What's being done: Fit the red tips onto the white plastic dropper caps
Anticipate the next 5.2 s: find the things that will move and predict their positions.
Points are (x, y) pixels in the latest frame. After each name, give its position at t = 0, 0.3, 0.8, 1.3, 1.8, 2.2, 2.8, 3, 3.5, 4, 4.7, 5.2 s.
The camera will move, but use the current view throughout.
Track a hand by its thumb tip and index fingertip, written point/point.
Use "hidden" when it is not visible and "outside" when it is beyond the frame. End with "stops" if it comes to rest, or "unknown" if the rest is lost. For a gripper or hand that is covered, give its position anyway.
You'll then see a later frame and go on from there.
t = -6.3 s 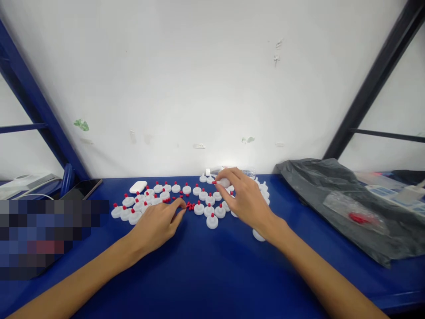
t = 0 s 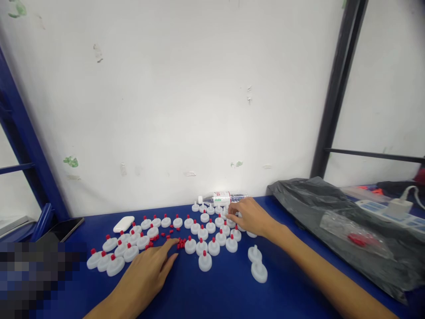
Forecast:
white dropper cap: hidden hidden (228, 208) (201, 245) (193, 248) (188, 258) (185, 266) (198, 230) (238, 207) hidden hidden hidden
small red tip: hidden hidden (175, 253) (182, 248) (183, 248) (185, 243) (188, 234) (189, 231) (230, 207) hidden hidden hidden
white dropper cap: hidden hidden hidden hidden hidden hidden hidden hidden hidden hidden (246, 210) (234, 202)
left hand: (174, 254)/(179, 245) (173, 255)/(178, 253) (173, 254)/(175, 257) (183, 248)/(184, 249) (184, 252)/(185, 248) (177, 256)/(182, 281) (172, 268)/(173, 285) (175, 250)/(180, 254) (177, 254)/(183, 246) (175, 254)/(180, 245) (172, 251)/(171, 254) (178, 249)/(183, 242)
right hand: (227, 214)/(230, 216) (224, 214)/(223, 220) (224, 211)/(221, 206) (205, 249)/(192, 240) (199, 259)/(186, 253) (195, 269)/(183, 266) (188, 276)/(179, 273) (205, 238)/(190, 225) (232, 206)/(231, 205) (230, 210)/(232, 210) (241, 208)/(243, 209) (230, 203)/(229, 199)

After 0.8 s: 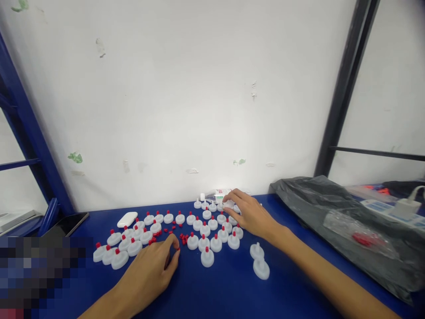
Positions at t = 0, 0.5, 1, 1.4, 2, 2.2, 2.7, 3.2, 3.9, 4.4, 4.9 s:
white dropper cap: (230, 206) (204, 241) (196, 244) (191, 253) (188, 261) (200, 226) (240, 204) hidden hidden hidden hidden
small red tip: (178, 248) (185, 243) (186, 244) (188, 239) (191, 230) (192, 227) (232, 204) hidden hidden hidden hidden
white dropper cap: hidden hidden hidden hidden hidden hidden hidden hidden (248, 208) (237, 199) (208, 253)
left hand: (175, 249)/(177, 252) (185, 244)/(186, 244) (187, 247)/(188, 243) (180, 251)/(184, 275) (175, 262)/(176, 279) (178, 245)/(183, 249) (180, 249)/(186, 241) (177, 249)/(182, 241) (174, 247)/(173, 249) (181, 245)/(185, 238) (185, 264)/(196, 253)
right hand: (226, 208)/(223, 203) (208, 245)/(195, 236) (202, 255)/(189, 248) (197, 264)/(186, 261) (191, 270)/(183, 268) (208, 235)/(193, 222) (235, 204)/(233, 202) (232, 208)/(234, 207) (243, 206)/(246, 207) (233, 200)/(232, 196) (197, 281)/(201, 245)

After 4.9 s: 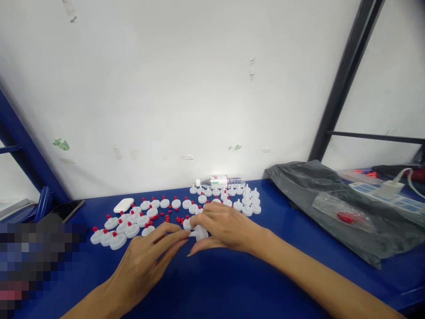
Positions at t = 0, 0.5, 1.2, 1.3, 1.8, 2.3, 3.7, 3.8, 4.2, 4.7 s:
white dropper cap: (201, 233) (198, 236) (193, 237) (193, 241) (193, 249) (222, 191) hidden hidden hidden hidden
small red tip: (180, 229) (183, 237) (185, 243) (185, 249) (186, 255) (215, 191) hidden hidden hidden hidden
white dropper cap: hidden hidden hidden hidden hidden hidden (238, 205) (238, 205) (225, 191) (202, 229)
small red tip: hidden hidden hidden hidden hidden hidden hidden hidden (178, 225) (184, 232)
left hand: (179, 244)/(190, 234) (182, 242)/(186, 233) (178, 244)/(186, 246) (177, 247)/(186, 253) (174, 250)/(187, 260) (177, 231)/(182, 221) (176, 234)/(180, 234) (176, 233)/(179, 235) (177, 226)/(178, 230) (180, 236)/(186, 230)
right hand: (190, 258)/(194, 226) (188, 257)/(186, 232) (195, 234)/(181, 226) (194, 236)/(181, 231) (195, 249)/(184, 242) (217, 193)/(214, 191) (236, 206)/(238, 203) (237, 205)/(239, 203) (221, 194)/(218, 190) (192, 249)/(195, 221)

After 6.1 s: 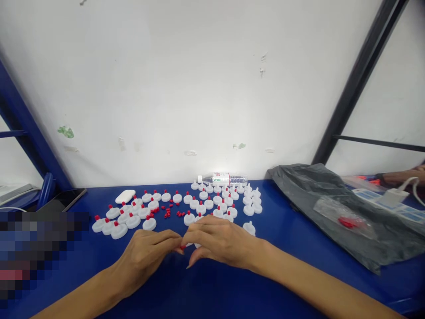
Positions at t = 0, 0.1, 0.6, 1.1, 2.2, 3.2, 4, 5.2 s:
white dropper cap: (197, 244) (196, 245) (196, 251) (201, 236) (187, 243) (243, 187) hidden hidden
small red tip: (181, 248) (182, 249) (182, 253) (185, 238) hidden (235, 186) hidden hidden
white dropper cap: hidden hidden hidden hidden hidden hidden (250, 196) (202, 236)
left hand: (172, 243)/(183, 250) (171, 245)/(182, 251) (172, 250)/(182, 259) (178, 238)/(185, 239) (173, 243)/(173, 260) (164, 222)/(166, 215) (172, 224)/(170, 225) (183, 242)/(192, 233)
right hand: (186, 267)/(183, 245) (185, 269)/(182, 246) (186, 278)/(179, 247) (187, 263)/(191, 238) (180, 253)/(196, 249) (235, 187)/(236, 186) (243, 201)/(247, 199) (194, 258)/(193, 223)

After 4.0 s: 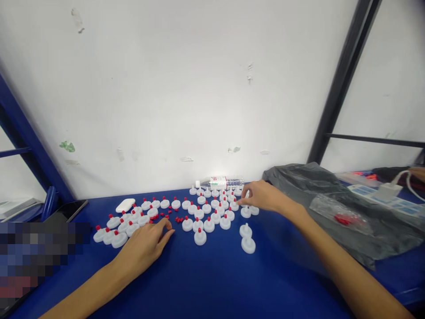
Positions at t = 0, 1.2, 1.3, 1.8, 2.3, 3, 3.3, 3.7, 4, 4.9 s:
white dropper cap: (246, 198) (198, 240) (198, 241) (193, 235) (189, 240) (187, 250) (192, 233) (234, 192) hidden hidden
small red tip: hidden (184, 242) (184, 241) (180, 235) (178, 242) (206, 211) (216, 201) (226, 190) hidden hidden
left hand: (171, 230)/(169, 231) (181, 247)/(188, 238) (181, 250)/(189, 241) (181, 238)/(185, 232) (176, 245)/(173, 261) (182, 252)/(181, 270) (183, 245)/(186, 263) (171, 232)/(174, 218) (167, 230)/(167, 217) (167, 229)/(166, 222)
right hand: (239, 204)/(244, 202) (191, 262)/(190, 228) (189, 264)/(188, 231) (195, 248)/(184, 228) (191, 253)/(182, 237) (191, 253)/(182, 249) (197, 242)/(182, 240) (230, 193)/(229, 192) (240, 205)/(243, 204) (252, 204)/(253, 205)

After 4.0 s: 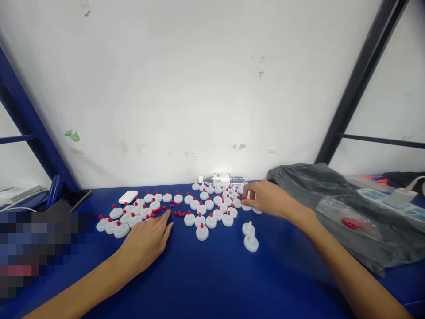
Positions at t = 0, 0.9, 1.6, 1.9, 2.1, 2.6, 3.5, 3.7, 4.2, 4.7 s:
white dropper cap: hidden (254, 200) (226, 204) (222, 207) (220, 213) (221, 213) (200, 227) (200, 228) (199, 231) (193, 244)
small red tip: hidden hidden hidden hidden hidden (182, 224) (184, 230) (184, 230) (183, 230) (179, 243)
left hand: (168, 223)/(169, 210) (168, 222)/(168, 215) (178, 223)/(183, 218) (178, 223)/(184, 222) (178, 226)/(185, 225) (181, 225)/(181, 224) (182, 233)/(188, 229) (182, 233)/(187, 231) (181, 235)/(186, 231) (177, 247)/(178, 264)
right hand: (243, 202)/(246, 202) (256, 202)/(257, 203) (223, 206)/(218, 205) (218, 208)/(214, 205) (217, 210)/(211, 210) (216, 212)/(212, 207) (197, 239)/(195, 221) (196, 241)/(193, 223) (195, 248)/(193, 229) (190, 259)/(184, 244)

